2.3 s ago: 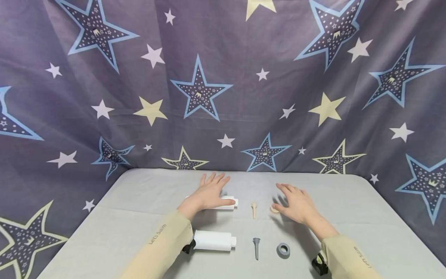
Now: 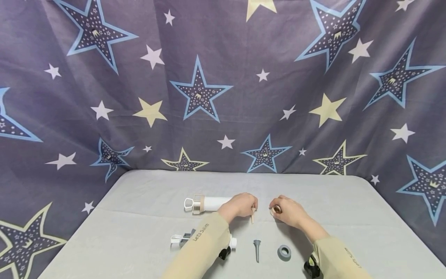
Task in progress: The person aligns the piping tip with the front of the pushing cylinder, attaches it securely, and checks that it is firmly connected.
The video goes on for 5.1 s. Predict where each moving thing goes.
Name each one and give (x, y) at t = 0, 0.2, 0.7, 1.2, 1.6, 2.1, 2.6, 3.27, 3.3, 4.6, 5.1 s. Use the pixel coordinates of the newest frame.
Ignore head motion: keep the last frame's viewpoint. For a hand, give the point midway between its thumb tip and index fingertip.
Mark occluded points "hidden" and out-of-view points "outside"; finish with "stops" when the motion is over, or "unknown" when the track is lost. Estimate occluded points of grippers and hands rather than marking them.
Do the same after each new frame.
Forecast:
beige piping tip: (253, 215) (252, 215) (250, 215) (253, 215) (252, 209) (250, 204) (252, 201) (252, 199) (252, 199) (260, 197) (261, 198)
beige screw ring: (276, 210) (276, 210) (276, 211) (276, 210) (276, 208) (270, 204) (263, 203) (256, 201) stops
left hand: (249, 211) (248, 210) (247, 211) (244, 211) (245, 206) (242, 201) (241, 198) (244, 197) (244, 197) (251, 196) (247, 196)
right hand: (268, 210) (268, 210) (268, 210) (269, 209) (270, 206) (262, 201) (256, 201) (251, 199) stops

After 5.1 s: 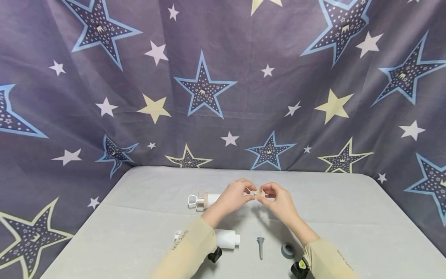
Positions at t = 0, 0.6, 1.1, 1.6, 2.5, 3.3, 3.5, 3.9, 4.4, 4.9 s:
white piping cylinder with beige trim: (214, 200) (214, 200) (218, 201) (218, 200) (219, 195) (225, 196) (226, 196) (226, 195) stops
left hand: (251, 193) (234, 194) (222, 198) (220, 200) (222, 195) (229, 196) (230, 196) (231, 196) stops
right hand: (255, 192) (252, 196) stops

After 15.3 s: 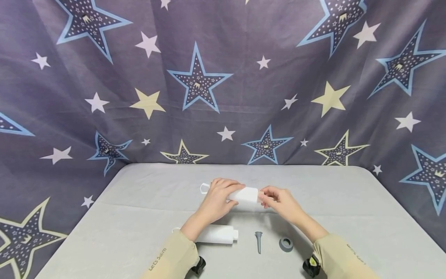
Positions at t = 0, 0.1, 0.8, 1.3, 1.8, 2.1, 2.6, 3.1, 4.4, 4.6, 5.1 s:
beige piping tip: hidden hidden hidden (269, 199) (270, 198) (270, 198) (270, 199) (268, 197) (263, 189) (262, 190) (261, 194)
beige screw ring: (261, 195) (260, 195) (260, 196) (261, 197) (260, 197) (260, 197) (261, 197) (259, 194) (255, 188) (254, 189) (254, 192)
right hand: (254, 195) (253, 195) (253, 195) (253, 194) (254, 197) (254, 196) (254, 197) (253, 194) (249, 187) (247, 188) (247, 192)

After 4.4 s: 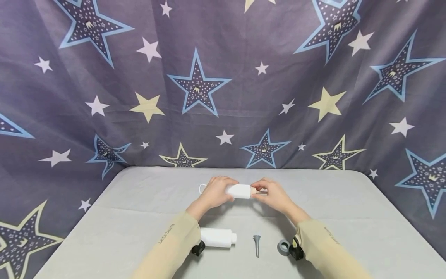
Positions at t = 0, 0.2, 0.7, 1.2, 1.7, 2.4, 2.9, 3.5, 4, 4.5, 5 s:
left hand: (232, 190) (231, 191) (230, 194) (230, 194) (233, 193) (246, 212) (255, 228) (258, 237) (257, 241) (255, 240) (252, 241)
right hand: (247, 191) (245, 192) (245, 196) (246, 195) (254, 194) (265, 204) (268, 220) (273, 239) (275, 245) stops

